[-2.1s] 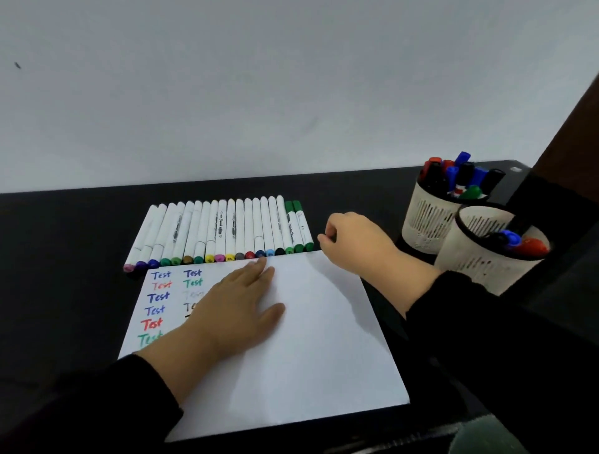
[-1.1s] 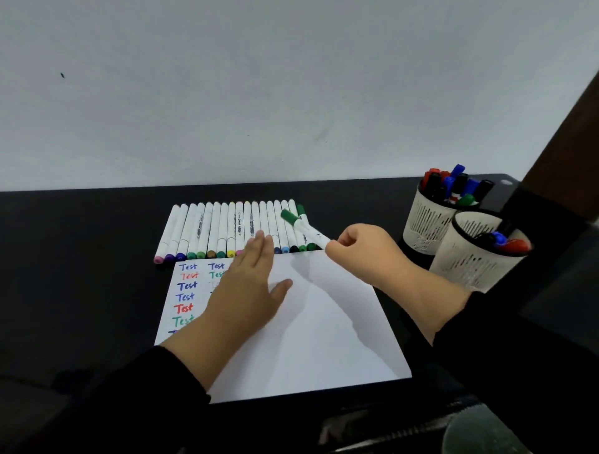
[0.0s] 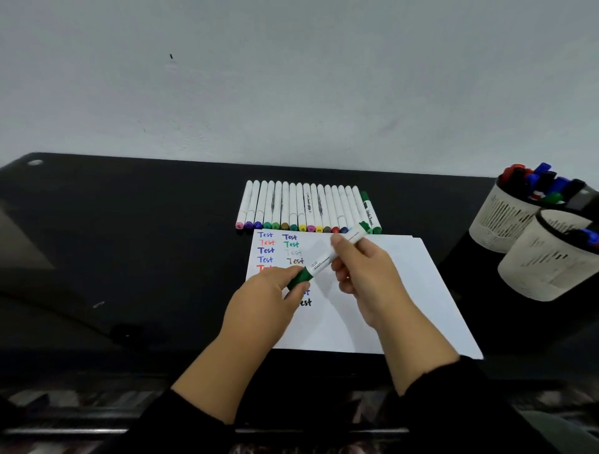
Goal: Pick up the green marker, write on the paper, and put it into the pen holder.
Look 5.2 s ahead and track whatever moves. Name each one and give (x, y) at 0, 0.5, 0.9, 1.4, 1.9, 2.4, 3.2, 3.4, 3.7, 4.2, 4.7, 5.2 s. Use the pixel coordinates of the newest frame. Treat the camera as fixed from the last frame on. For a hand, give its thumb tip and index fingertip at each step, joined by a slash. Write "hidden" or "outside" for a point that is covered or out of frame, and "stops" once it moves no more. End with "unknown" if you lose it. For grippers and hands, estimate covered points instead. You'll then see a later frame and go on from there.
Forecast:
green-capped whiteboard marker: (327, 258) (337, 256) (338, 258) (335, 253) (363, 241) (357, 261) (336, 277) (330, 279) (336, 277) (343, 274) stops
left hand: (306, 275)/(304, 257) (318, 275)/(312, 258) (316, 270)/(309, 258) (312, 273)/(312, 270) (309, 278)/(313, 291) (290, 269)/(283, 257) (287, 276)/(285, 266) (286, 275)/(284, 266) (286, 277)/(277, 263) (287, 280)/(279, 268) stops
right hand: (332, 236)/(329, 250) (317, 246)/(319, 254) (323, 254)/(327, 261) (319, 250)/(321, 259) (343, 237)/(342, 243) (337, 259)/(341, 271) (307, 271)/(321, 292) (304, 274)/(317, 294) (310, 272)/(326, 293) (317, 272)/(331, 292) (314, 275)/(329, 295) (319, 275)/(334, 297)

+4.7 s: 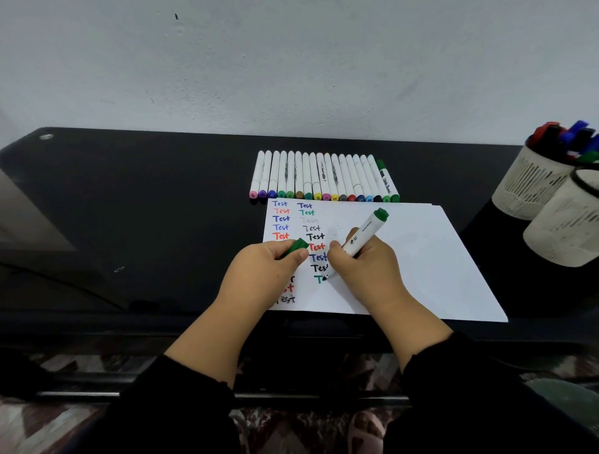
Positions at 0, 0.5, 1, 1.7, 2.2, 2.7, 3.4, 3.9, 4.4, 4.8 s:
green-capped whiteboard marker: (360, 241) (363, 239) (366, 237) (362, 228) (358, 226) (362, 225) (354, 224) (463, 175) outside outside
left hand: (305, 244)/(298, 235) (304, 244)/(296, 234) (305, 244)/(296, 234) (325, 254)/(323, 236) (327, 240)/(325, 230) (333, 237)/(337, 236) (329, 229)/(339, 232) (408, 180)/(402, 181) (446, 238)/(425, 210) (445, 238)/(425, 210)
right hand: (333, 239)/(349, 257) (338, 239)/(355, 259) (341, 238)/(359, 257) (336, 216)/(346, 233) (352, 208)/(357, 223) (358, 215)/(352, 227) (372, 218)/(366, 193) (461, 184)/(462, 166) outside outside

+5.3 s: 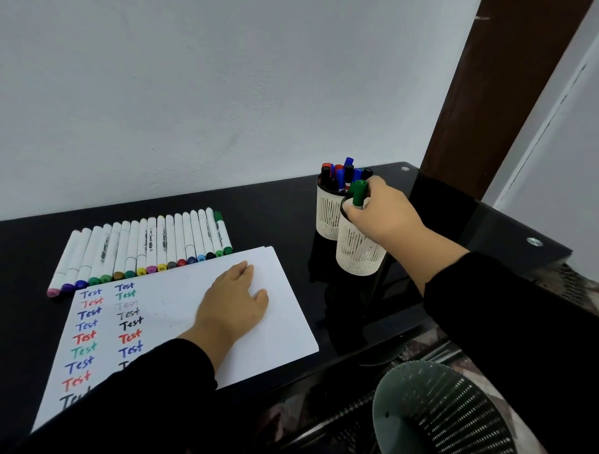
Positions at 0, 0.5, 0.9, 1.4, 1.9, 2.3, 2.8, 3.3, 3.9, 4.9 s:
green-capped whiteboard marker: (358, 197) (363, 204) (366, 211) (370, 219) (370, 219) (370, 219) (370, 219) (370, 219) (370, 219) hidden
green-capped whiteboard marker: (224, 232) (224, 232) (224, 232) (224, 232) (222, 229) (238, 219) (225, 264) (174, 291) (157, 301) (150, 299)
left hand: (262, 281)/(248, 255) (264, 283)/(245, 256) (236, 285)/(226, 253) (212, 287)/(197, 254) (211, 287)/(196, 253) (210, 290)/(196, 260) (190, 291)/(167, 259) (124, 317)/(123, 294) (121, 336)/(122, 320) (115, 337)/(118, 339)
right hand: (349, 199)/(361, 192) (352, 202)/(357, 211) (322, 195)/(330, 205) (241, 229)/(250, 233) (223, 240)/(237, 246) (245, 226)/(254, 238) (248, 257)/(257, 266) (211, 270)/(202, 282) (146, 285)/(140, 300) (132, 296)/(130, 306)

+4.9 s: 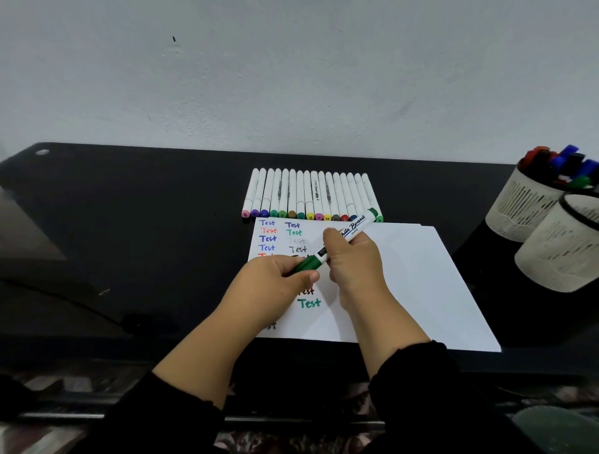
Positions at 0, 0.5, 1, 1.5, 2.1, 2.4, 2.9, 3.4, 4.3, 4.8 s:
green-capped whiteboard marker: (335, 242) (331, 242) (325, 243) (365, 236) (359, 280) (351, 283) (350, 285) (354, 284) (363, 284) (363, 282)
left hand: (317, 265)/(320, 267) (312, 268)/(316, 273) (305, 268)/(311, 272) (290, 260)/(285, 247) (289, 268)/(285, 256) (290, 265)/(285, 253) (290, 265)/(283, 252) (290, 267)/(287, 255) (293, 268)/(288, 255) (295, 271)/(293, 259)
right hand: (325, 235)/(329, 243) (321, 237)/(325, 244) (320, 235)/(321, 243) (351, 223)/(350, 235) (331, 268)/(354, 284) (322, 272)/(348, 290) (322, 275)/(346, 291) (325, 275)/(351, 293) (332, 274)/(360, 292) (338, 276)/(361, 290)

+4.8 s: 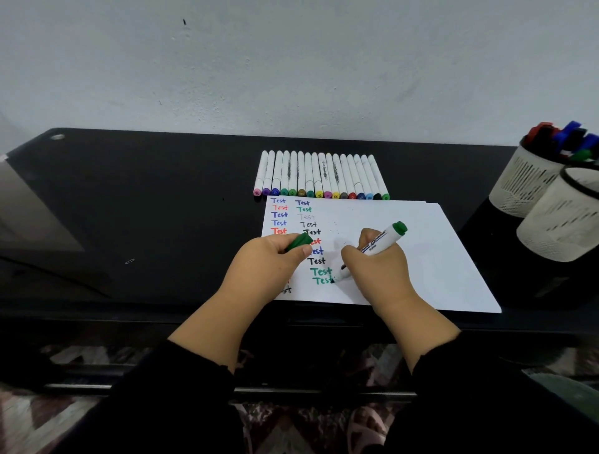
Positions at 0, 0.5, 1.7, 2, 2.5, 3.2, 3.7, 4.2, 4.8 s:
green-capped whiteboard marker: (373, 249) (390, 233) (377, 221) (386, 222) (379, 222) (535, 177) outside outside hidden
left hand: (308, 239)/(305, 229) (333, 260)/(335, 243) (348, 235)/(353, 233) (355, 238)/(363, 233) (346, 232)/(349, 221) (438, 205)/(424, 183) (435, 226)/(421, 203) stops
right hand: (348, 245)/(371, 255) (360, 226)/(387, 235) (369, 212)/(372, 216) (376, 212)/(380, 216) (385, 209)/(393, 208) (545, 183)/(527, 157) (590, 174)/(591, 169) (581, 162)/(588, 159) (565, 166)/(567, 177)

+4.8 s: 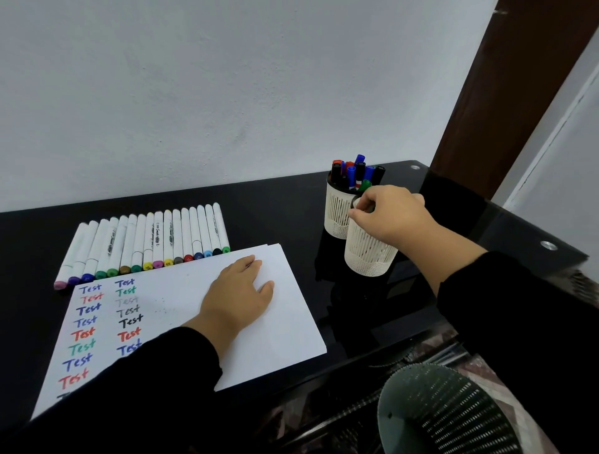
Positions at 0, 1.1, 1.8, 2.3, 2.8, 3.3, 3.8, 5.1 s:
slim white marker with green ends: (221, 227) (221, 227) (226, 224) (246, 225) (207, 286) (188, 305) (183, 308) (218, 287)
left hand: (269, 274)/(256, 251) (211, 284)/(195, 253) (211, 285)/(195, 253) (211, 284)/(193, 253) (150, 319)/(153, 293) (130, 353)/(136, 325) (124, 346)/(131, 326) (80, 364)/(89, 387)
right hand: (349, 201)/(355, 207) (230, 237)/(231, 229) (232, 239)/(224, 231) (262, 222)/(244, 219) (245, 257)/(222, 261) (153, 290)/(154, 314) (143, 294)/(141, 319) (183, 290)/(185, 297)

